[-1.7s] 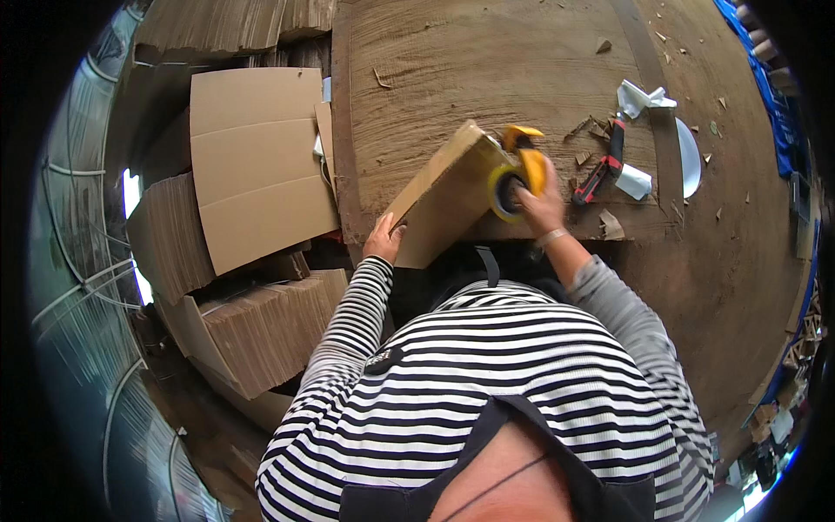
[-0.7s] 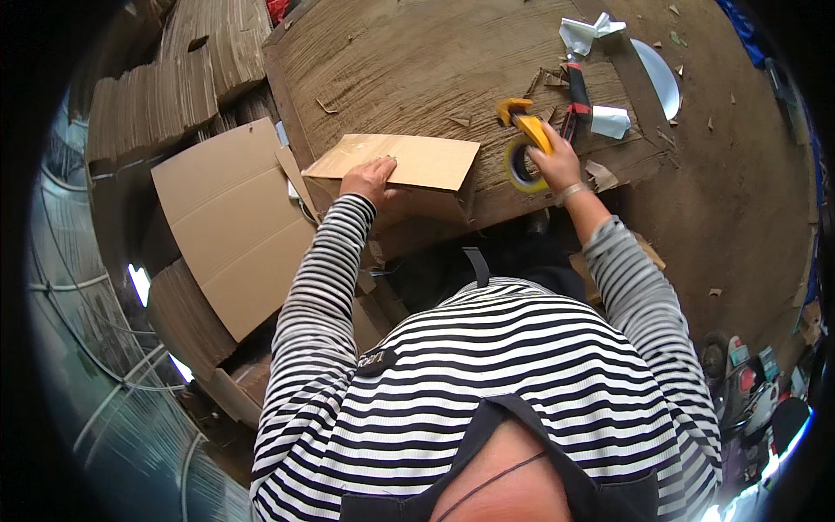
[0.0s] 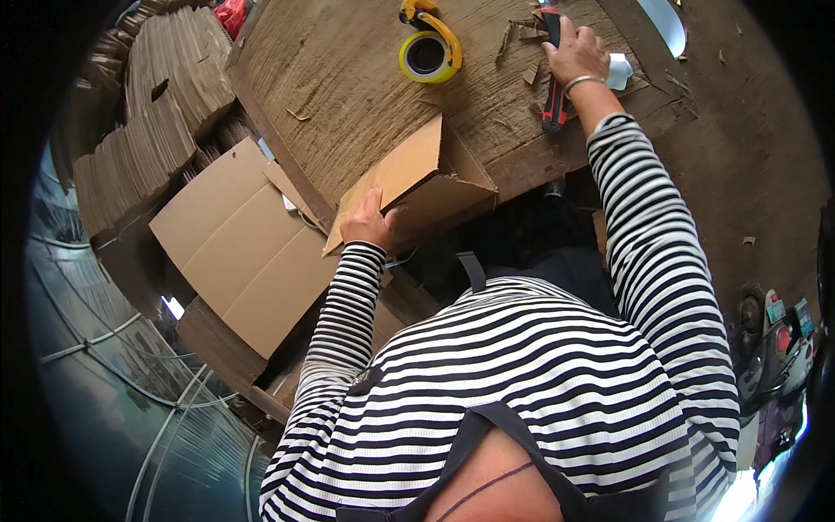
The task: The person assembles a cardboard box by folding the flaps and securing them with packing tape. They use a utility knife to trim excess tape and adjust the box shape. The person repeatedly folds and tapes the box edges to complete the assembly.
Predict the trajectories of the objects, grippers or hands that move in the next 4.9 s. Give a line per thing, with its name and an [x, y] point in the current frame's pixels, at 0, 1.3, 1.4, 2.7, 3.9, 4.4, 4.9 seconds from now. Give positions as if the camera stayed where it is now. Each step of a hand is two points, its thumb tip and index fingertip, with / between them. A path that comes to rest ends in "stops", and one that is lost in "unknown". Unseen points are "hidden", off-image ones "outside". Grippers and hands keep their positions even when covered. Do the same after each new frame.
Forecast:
triangular cardboard box: [415, 185] [425, 199] [426, 201] [429, 203] [435, 194] [397, 196] [405, 203]
long red and black knife: [555, 99] [551, 72] [541, 93] [484, 165] [474, 134] [461, 154] [501, 181]
left hand: [401, 209]/[377, 192] [450, 185]/[427, 153] [449, 184]/[426, 152] [445, 181]/[426, 160] [429, 176]/[422, 157] [357, 243]/[364, 236] [362, 242]/[331, 236]
right hand: [550, 42]/[562, 16] [548, 78]/[558, 64] [538, 102]/[540, 81] [509, 166]/[504, 158] [464, 134]/[489, 118] [446, 157]/[458, 150] [495, 177]/[504, 161]

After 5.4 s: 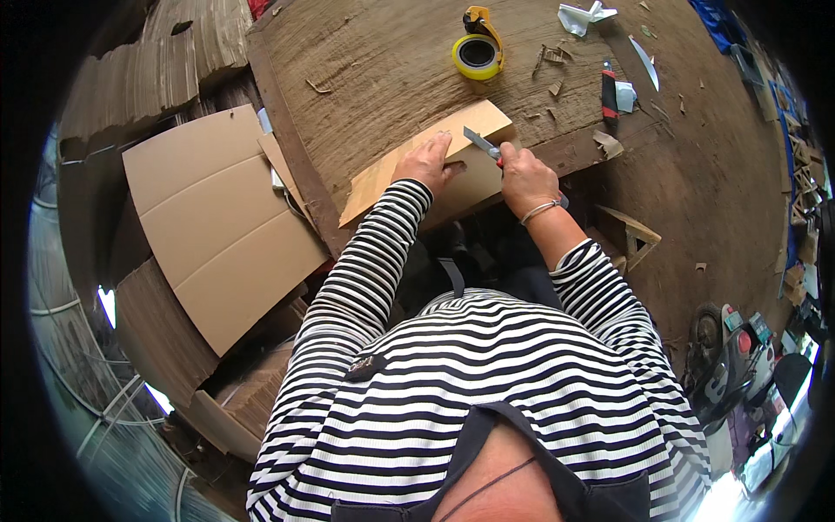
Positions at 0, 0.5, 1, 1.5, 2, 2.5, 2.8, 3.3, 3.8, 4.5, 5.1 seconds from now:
triangular cardboard box: [437, 170] [445, 168] [443, 166] [442, 167] [442, 168] [430, 171] [412, 179] [441, 185] [446, 181] [470, 167] [445, 121]
long red and black knife: [496, 154] [588, 156] [520, 117] [585, 112] [589, 137] [502, 112] [511, 132] [511, 159] [499, 148] [582, 115] [585, 98]
right hand: [510, 163]/[509, 158] [584, 165]/[585, 160] [511, 126]/[515, 118] [554, 109]/[560, 104] [578, 141]/[582, 139] [498, 118]/[511, 118] [511, 137]/[512, 129] [516, 163]/[519, 157] [511, 148]/[512, 147] [571, 106]/[587, 101] [494, 75]/[457, 68]

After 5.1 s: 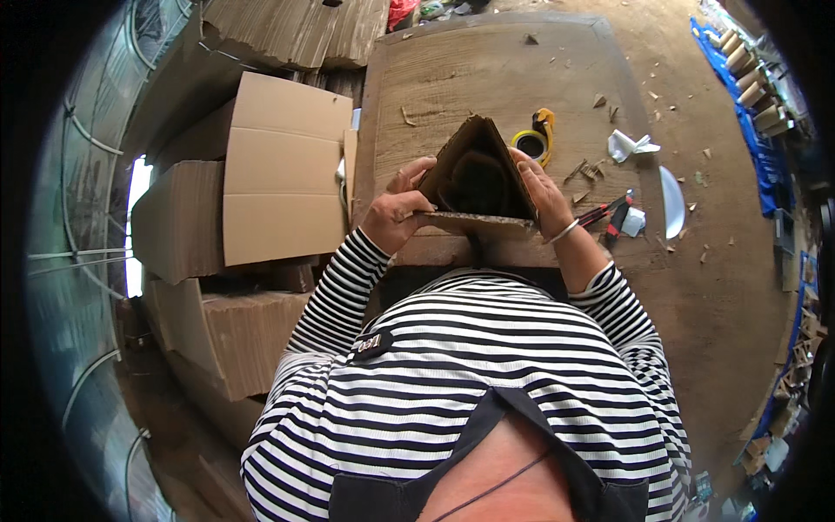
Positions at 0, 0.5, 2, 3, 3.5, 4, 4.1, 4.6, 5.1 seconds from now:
triangular cardboard box: [478, 180] [478, 196] [481, 196] [483, 201] [484, 196] [451, 170] [440, 160] [429, 156] [394, 159]
left hand: [438, 222]/[435, 217] [454, 232]/[459, 222] [455, 149]/[484, 140] [508, 120]/[517, 151] [478, 152]/[501, 147] [418, 163]/[418, 133] [413, 146]/[411, 122] [391, 146]/[387, 133] [374, 195]/[377, 188]
right hand: [522, 164]/[504, 150] [498, 185]/[504, 157] [495, 195]/[512, 157] [497, 213]/[515, 180] [516, 200]/[516, 184] [469, 148]/[469, 139] [459, 127]/[461, 130] [483, 170]/[454, 128] [429, 156]/[438, 149]

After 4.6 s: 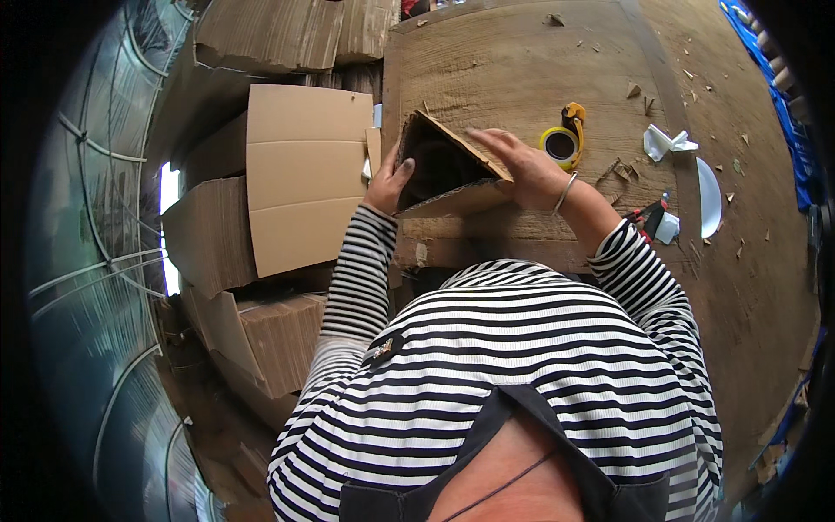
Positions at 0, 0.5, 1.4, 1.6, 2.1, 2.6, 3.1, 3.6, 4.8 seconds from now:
triangular cardboard box: [446, 170] [412, 168] [482, 181] [486, 182] [496, 217] [494, 216] [484, 221] stops
long red and black knife: [639, 215] [639, 215] [639, 215] [639, 215] [639, 215] [629, 211] [512, 198] [505, 197] [525, 197]
left hand: [406, 160]/[402, 141] [397, 201]/[399, 193] [457, 194]/[457, 169] [457, 196]/[454, 170] [459, 247]/[452, 220] [475, 229]/[464, 205] [506, 209]/[488, 188] stops
right hand: [503, 186]/[469, 143] [445, 172]/[455, 161] [560, 195]/[564, 184] [594, 229]/[596, 221] [639, 218]/[652, 229] [620, 215]/[628, 217] [537, 210]/[537, 200] [533, 203]/[531, 200] [561, 200]/[562, 197]

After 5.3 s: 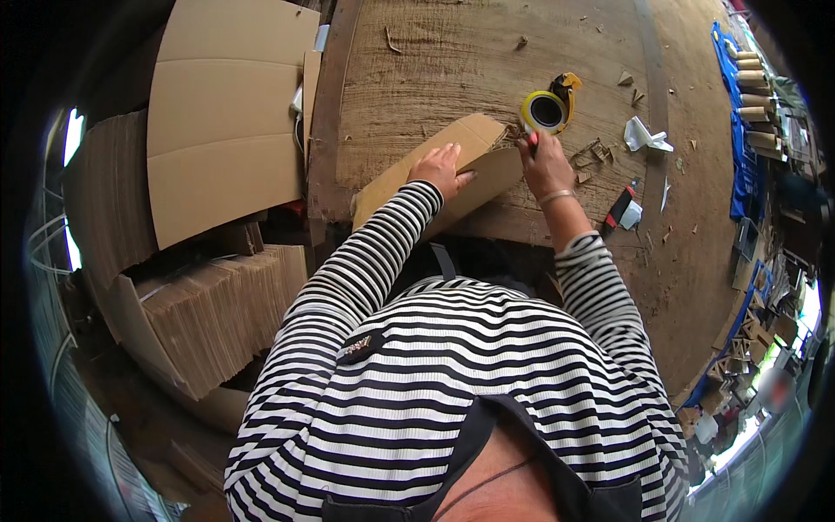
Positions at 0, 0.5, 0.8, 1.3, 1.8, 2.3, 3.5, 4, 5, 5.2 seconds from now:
triangular cardboard box: [445, 175] [448, 175] [449, 183] [425, 184] [438, 176] [437, 171] [430, 182] [441, 181] [452, 184] [450, 181]
long red and black knife: [532, 138] [541, 139] [569, 136] [524, 149] [542, 196] [507, 174] [524, 185] [501, 177] [612, 208] [580, 200]
right hand: [532, 147]/[537, 131] [539, 136]/[546, 131] [557, 128]/[559, 141] [511, 161]/[526, 153] [525, 193]/[533, 189] [509, 185]/[511, 175] [512, 187]/[519, 176] [505, 188]/[504, 183] [581, 196]/[579, 191] [581, 201]/[581, 194]

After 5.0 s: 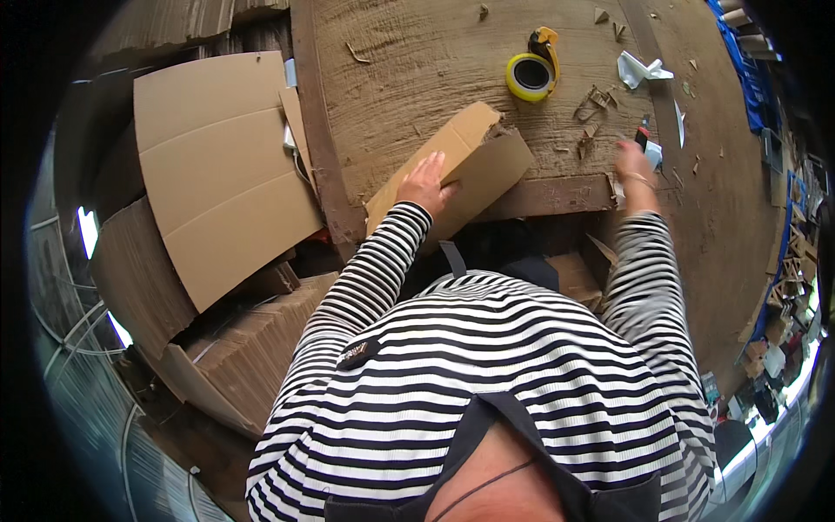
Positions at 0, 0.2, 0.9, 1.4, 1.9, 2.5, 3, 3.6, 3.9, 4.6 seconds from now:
triangular cardboard box: [457, 176] [454, 173] [457, 173] [467, 174] [441, 176] [434, 211] [407, 223] [409, 228] [424, 219] [425, 228]
long red and black knife: [624, 153] [587, 154] [559, 110] [605, 123] [613, 121] [613, 121] [604, 111] [478, 153] [425, 165] [443, 171]
left hand: [457, 187]/[439, 154] [453, 186]/[435, 154] [448, 185]/[430, 153] [487, 156]/[485, 126] [407, 220]/[410, 215] [386, 274]/[353, 239] [357, 214]/[336, 182] [394, 154]/[399, 138] [409, 146]/[408, 134] [412, 151]/[415, 143]
right hand: [589, 149]/[586, 144] [590, 155]/[588, 147] [555, 121]/[555, 115] [594, 128]/[607, 123] [486, 161]/[474, 137] [619, 158]/[623, 154] [598, 123]/[607, 109] [478, 143]/[460, 111] [443, 145]/[417, 123] [465, 152]/[443, 138]

